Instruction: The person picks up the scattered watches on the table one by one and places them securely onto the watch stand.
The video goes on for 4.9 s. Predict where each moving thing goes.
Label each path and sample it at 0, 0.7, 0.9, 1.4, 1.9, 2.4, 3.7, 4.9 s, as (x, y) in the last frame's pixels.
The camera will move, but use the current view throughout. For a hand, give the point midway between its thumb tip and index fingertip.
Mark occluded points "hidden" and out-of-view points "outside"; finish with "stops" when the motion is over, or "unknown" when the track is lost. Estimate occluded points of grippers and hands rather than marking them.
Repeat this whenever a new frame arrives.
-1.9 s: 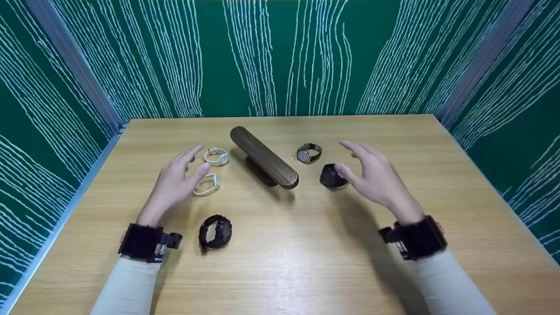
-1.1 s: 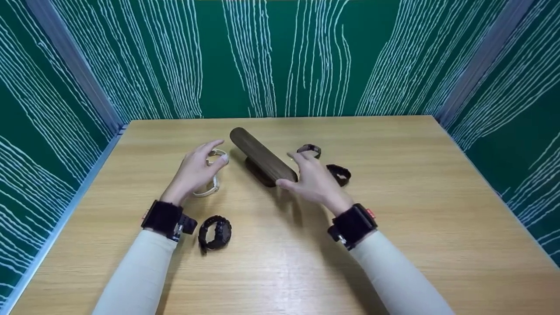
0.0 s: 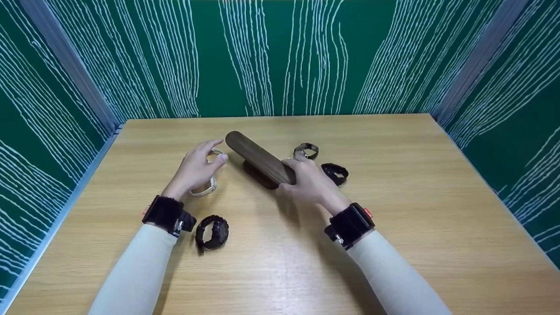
wooden watch stand: (261, 162) (263, 165) (264, 168) (266, 171) (269, 174) (273, 177) (278, 192) (276, 194)
left hand: (236, 146) (239, 145) (240, 145) (247, 150) (248, 159) (249, 165) (250, 192) (249, 195)
right hand: (292, 172) (297, 177) (299, 177) (304, 180) (311, 178) (317, 175) (325, 188) (324, 191)

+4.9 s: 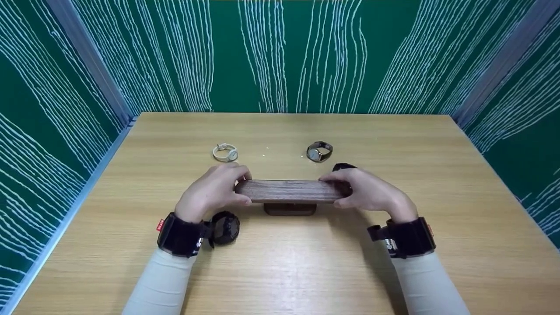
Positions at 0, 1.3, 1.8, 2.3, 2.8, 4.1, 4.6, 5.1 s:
black watch with reflective face: (345, 170) (345, 170) (346, 175) (347, 175) (347, 165) (298, 187) (299, 188) (299, 181)
left hand: (262, 192) (265, 185) (272, 184) (273, 185) (273, 181) (296, 181) stops
right hand: (339, 192) (358, 161) (364, 175) (363, 180) (364, 172) (323, 193) (321, 193) (322, 186)

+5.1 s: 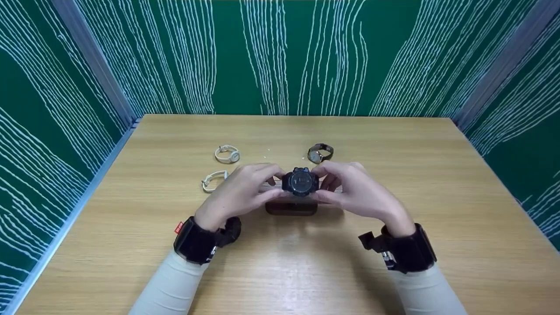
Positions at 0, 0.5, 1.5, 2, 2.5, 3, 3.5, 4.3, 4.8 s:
black watch with reflective face: (300, 182) (300, 180) (309, 177) (324, 164) (329, 161) (334, 160) (340, 156) (348, 178) (345, 183)
left hand: (296, 183) (297, 180) (283, 173) (271, 178) (271, 184) stops
right hand: (323, 187) (322, 186) (330, 181) (346, 170) (349, 169) (354, 166) (358, 162) (366, 185) (365, 191)

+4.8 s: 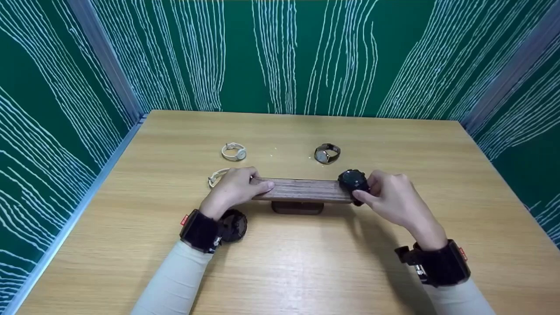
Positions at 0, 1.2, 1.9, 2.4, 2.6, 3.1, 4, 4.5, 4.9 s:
black watch with reflective face: (353, 184) (345, 187) (340, 188) (329, 187) (324, 187) (315, 187) (310, 188) stops
right hand: (372, 192) (361, 204) (354, 203) (342, 202) (338, 202) (329, 203) (323, 204) stops

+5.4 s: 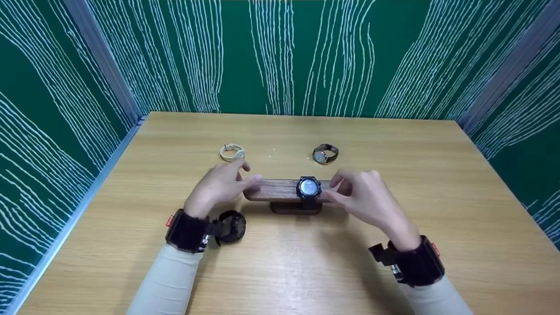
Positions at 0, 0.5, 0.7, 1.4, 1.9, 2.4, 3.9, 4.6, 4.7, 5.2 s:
chunky black sports watch: (230, 227) (230, 227) (230, 227) (232, 227) (236, 226) (250, 222) (300, 194) (301, 186) stops
left hand: (267, 172) (258, 175) (254, 195) (238, 241) (237, 236) (252, 227) (298, 191) stops
right hand: (337, 192) (333, 191) (332, 189) (330, 189) (330, 189) (328, 190) (319, 194) stops

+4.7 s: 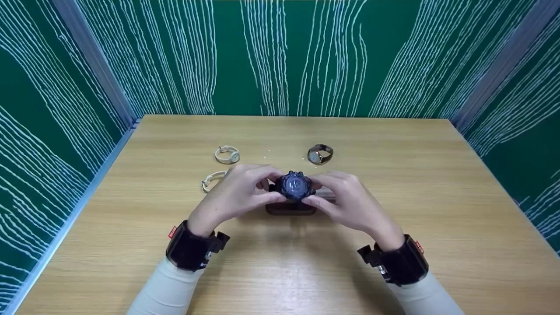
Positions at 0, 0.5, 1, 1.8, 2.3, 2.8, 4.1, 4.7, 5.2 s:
chunky black sports watch: (295, 186) (294, 187) (293, 187) (281, 173) (266, 162) (252, 156) (238, 179) (242, 184) (245, 186)
left hand: (295, 188) (295, 189) (294, 190) (282, 178) (266, 166) (256, 160) (245, 186) (249, 194) (256, 198)
right hand: (314, 191) (314, 191) (314, 189) (337, 170) (343, 175) (335, 182) stops

